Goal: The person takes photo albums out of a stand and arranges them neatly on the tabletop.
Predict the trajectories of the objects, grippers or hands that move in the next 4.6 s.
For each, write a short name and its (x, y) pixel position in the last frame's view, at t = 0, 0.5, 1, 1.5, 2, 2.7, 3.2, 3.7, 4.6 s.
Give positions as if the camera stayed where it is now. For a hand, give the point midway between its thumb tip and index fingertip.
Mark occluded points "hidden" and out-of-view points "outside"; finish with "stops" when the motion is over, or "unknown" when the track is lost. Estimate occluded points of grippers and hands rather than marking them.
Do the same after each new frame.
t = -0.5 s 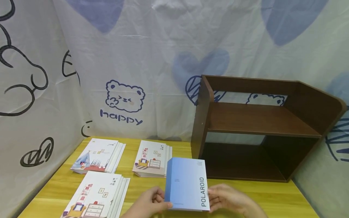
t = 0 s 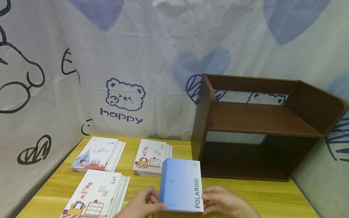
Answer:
stack of blue Polaroid photo albums: (182, 185) (180, 189) (179, 193) (178, 195) stops
left hand: (163, 197) (160, 203) (160, 206) (159, 207) (159, 208) (160, 206) (160, 206) (159, 207) (157, 210)
right hand: (197, 193) (196, 196) (195, 197) (193, 199) (192, 199) stops

